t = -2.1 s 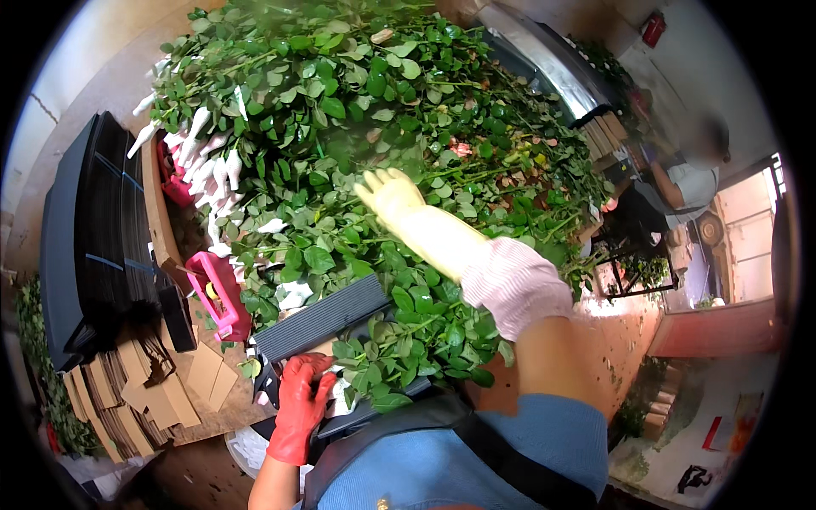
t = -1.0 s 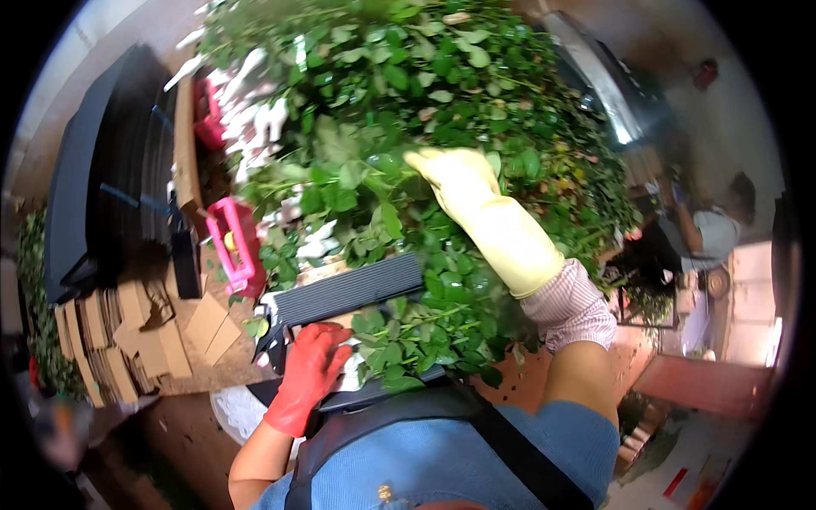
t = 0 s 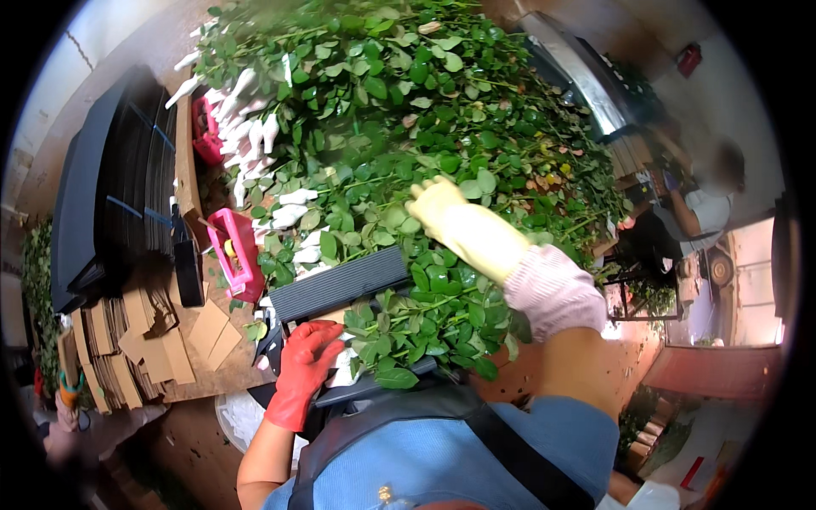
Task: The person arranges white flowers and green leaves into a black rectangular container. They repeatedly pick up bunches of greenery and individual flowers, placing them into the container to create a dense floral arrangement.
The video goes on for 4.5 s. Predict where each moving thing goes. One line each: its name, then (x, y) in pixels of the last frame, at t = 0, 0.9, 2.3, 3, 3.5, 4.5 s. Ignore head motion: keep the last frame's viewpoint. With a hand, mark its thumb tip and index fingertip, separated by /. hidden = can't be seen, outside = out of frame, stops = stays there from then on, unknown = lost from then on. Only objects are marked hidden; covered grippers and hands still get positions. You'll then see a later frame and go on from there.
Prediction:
long-stemmed rose with white net sleeve: (389, 208) (434, 289) hidden hidden hidden hidden
long-stemmed rose with white net sleeve: hidden hidden (297, 39) (340, 55) (411, 223) (398, 233)
left hand: (343, 347)/(339, 328) (333, 336)/(306, 299) (354, 352)/(339, 320) (345, 345)/(333, 313) stops
right hand: (432, 219)/(423, 210) (460, 274)/(469, 274) (362, 31)/(364, 27) (439, 89)/(424, 73) (462, 193)/(462, 192) (397, 99)/(374, 81)

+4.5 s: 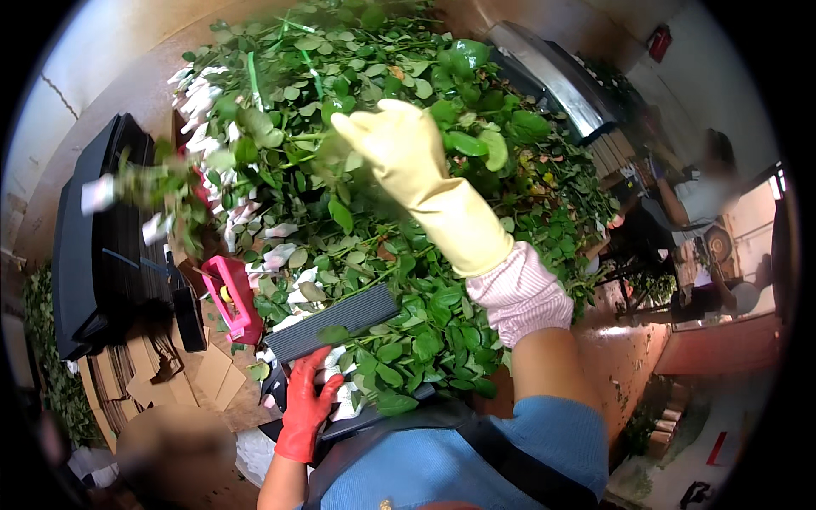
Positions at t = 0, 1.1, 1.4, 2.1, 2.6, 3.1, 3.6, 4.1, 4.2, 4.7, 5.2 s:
leafy pair of white-sleeved roses: (312, 153) (371, 124) (395, 134) (362, 126) (364, 125) (360, 124) (366, 139) (357, 232) stops
left hand: (342, 380)/(327, 350) (345, 377)/(328, 347) (346, 379)/(330, 349) (347, 374)/(332, 344) (339, 366)/(324, 336) (338, 364)/(323, 334) (339, 367)/(324, 337) (352, 381)/(336, 351) (356, 385)/(342, 357) (366, 404)/(361, 375) (362, 399)/(358, 370)
right hand: (374, 135)/(350, 119) (431, 120)/(425, 107) (426, 127)/(430, 112) (420, 139)/(407, 117) (391, 109)/(372, 97) (412, 95)/(388, 74) (395, 120)/(404, 113) (350, 52)/(336, 21) (347, 25)/outside (334, 15)/(330, 1) (346, 19)/(345, 19)

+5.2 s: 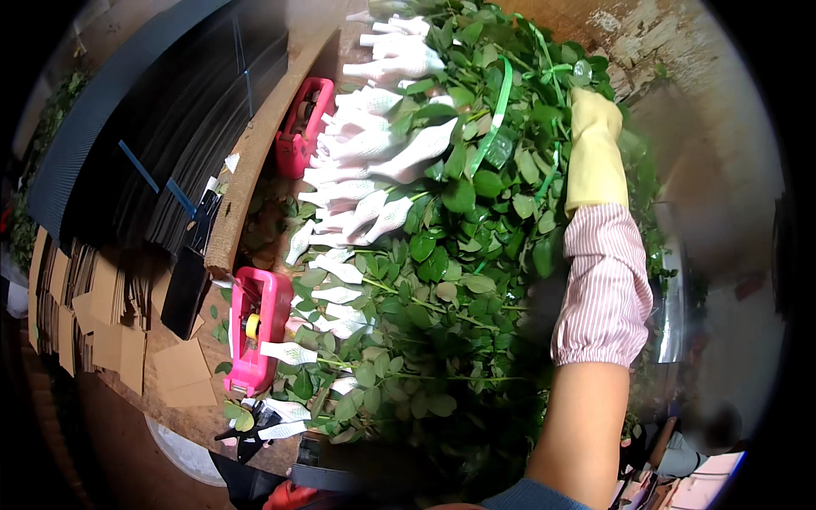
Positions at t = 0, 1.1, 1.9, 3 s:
leafy bunch of white-sleeved roses: (535, 64) (574, 85) (607, 231) (483, 482)
green plastic ribbon: (497, 117) (497, 117) hidden (513, 395)
left hand: (328, 488)/(344, 466) (340, 494)/(340, 466) (340, 489)/(342, 461) (343, 479)/(347, 448)
right hand: (589, 108)/(582, 104) (594, 162)/(627, 106) (672, 352)/(681, 323) (505, 493)/(493, 480)

